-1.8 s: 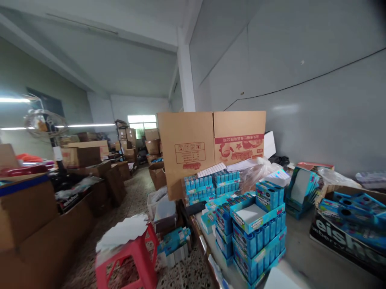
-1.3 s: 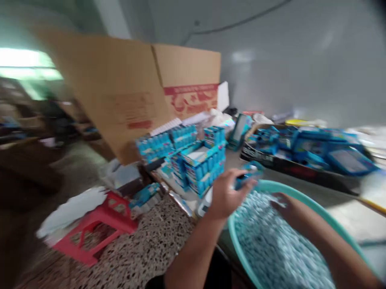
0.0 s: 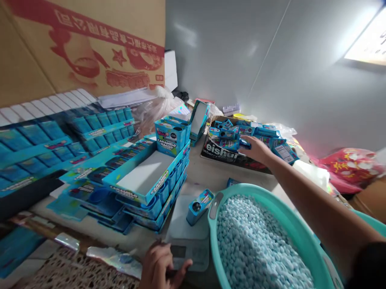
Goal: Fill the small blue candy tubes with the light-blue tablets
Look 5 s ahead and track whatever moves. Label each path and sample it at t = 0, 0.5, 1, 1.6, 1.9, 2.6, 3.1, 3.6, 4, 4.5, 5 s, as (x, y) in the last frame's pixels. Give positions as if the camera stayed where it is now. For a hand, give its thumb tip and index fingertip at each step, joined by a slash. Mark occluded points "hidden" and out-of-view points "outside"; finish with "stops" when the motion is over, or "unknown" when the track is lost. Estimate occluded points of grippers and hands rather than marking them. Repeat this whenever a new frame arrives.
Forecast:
small blue candy box with round opening: (200, 207) (200, 207) (200, 207) (200, 207) (200, 207) (200, 207) (200, 207) (203, 207) (190, 219) (187, 223) (194, 222)
small blue candy box with round opening: (236, 144) (233, 144) (248, 168) (282, 226) (272, 235) (276, 235) (279, 239) (281, 241) (280, 239) stops
left hand: (183, 259)/(174, 265) (181, 264)/(175, 281) (178, 261)/(175, 273) (178, 271)/(172, 280) (194, 266)/(190, 261) (200, 262)/(200, 257) (198, 252)/(194, 269) (207, 218)/(193, 193) (191, 231)/(184, 221) (187, 237)/(182, 229) (189, 231)/(184, 224)
right hand: (239, 150)/(241, 138) (237, 149)/(236, 145) unknown

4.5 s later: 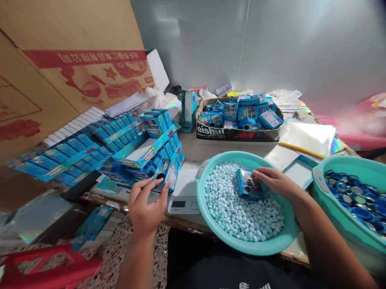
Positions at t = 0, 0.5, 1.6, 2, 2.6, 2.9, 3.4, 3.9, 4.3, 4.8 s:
small blue candy box with round opening: (166, 176) (171, 175) (183, 176) stops
small blue candy box with round opening: (250, 184) (250, 183) (250, 182) (252, 174) (254, 176) stops
left hand: (168, 184)/(162, 179) (170, 182)/(165, 177) (253, 217)/(249, 192) (251, 214)/(245, 204) (247, 213)/(247, 212) (248, 216)/(248, 212) (247, 213)/(247, 217) (201, 179)/(205, 175) (175, 173)/(175, 171) (176, 175)/(178, 173)
right hand: (252, 172)/(253, 181) (251, 174)/(253, 181) (249, 197)/(242, 173) (249, 185)/(247, 166) (249, 185)/(247, 168) stops

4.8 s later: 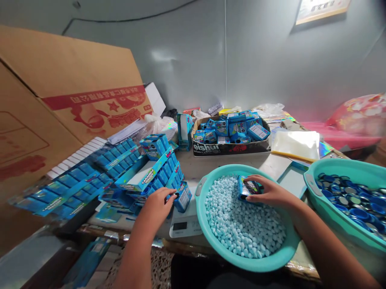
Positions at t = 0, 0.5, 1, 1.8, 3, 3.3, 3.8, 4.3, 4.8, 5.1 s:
left hand: (175, 194)/(178, 192) (176, 189)/(177, 182) (212, 206)/(214, 200) (239, 234)/(247, 235) (178, 192)/(177, 186) (210, 206)/(211, 200) (232, 235)/(233, 238) (236, 236)/(239, 237) (233, 239)/(235, 240) (208, 218)/(211, 220)

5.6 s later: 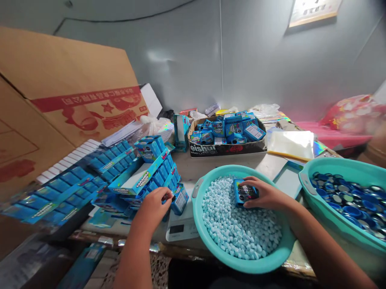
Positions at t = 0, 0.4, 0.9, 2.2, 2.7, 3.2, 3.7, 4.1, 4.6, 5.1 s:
left hand: (171, 197)/(172, 199) (175, 196)/(175, 196) (177, 196)/(179, 194) (244, 242)/(248, 240) (237, 239)/(244, 240) (236, 238)/(243, 238) (173, 193)/(175, 192) (174, 192)/(175, 192) (172, 194)/(172, 192) (175, 195)/(177, 194)

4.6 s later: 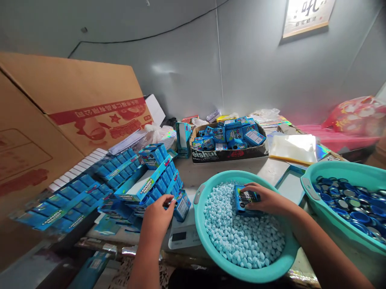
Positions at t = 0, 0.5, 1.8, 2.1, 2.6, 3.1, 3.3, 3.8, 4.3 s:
left hand: (174, 200)/(174, 199) (177, 201)/(178, 200) (249, 260)/(252, 250) (246, 257)/(252, 252) (249, 263)/(247, 253) (248, 260)/(248, 249) (253, 267)/(250, 249) (252, 260)/(249, 256) (250, 252)/(247, 251)

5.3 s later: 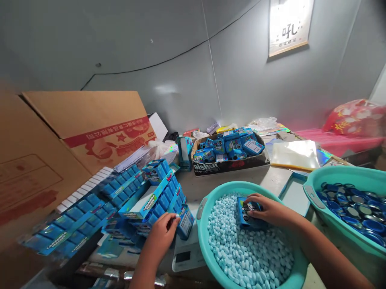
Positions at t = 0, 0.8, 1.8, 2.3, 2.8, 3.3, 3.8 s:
left hand: (181, 216)/(180, 223) (180, 218)/(179, 218) (241, 256)/(239, 242) (248, 272)/(252, 269) (249, 266)/(247, 261) (185, 225)/(188, 224) (175, 218)/(178, 220)
right hand: (247, 211)/(243, 205) (247, 211)/(243, 205) (248, 220)/(243, 205) (251, 229)/(241, 203) (247, 224)/(243, 192) (247, 225)/(241, 197) (248, 224)/(242, 192)

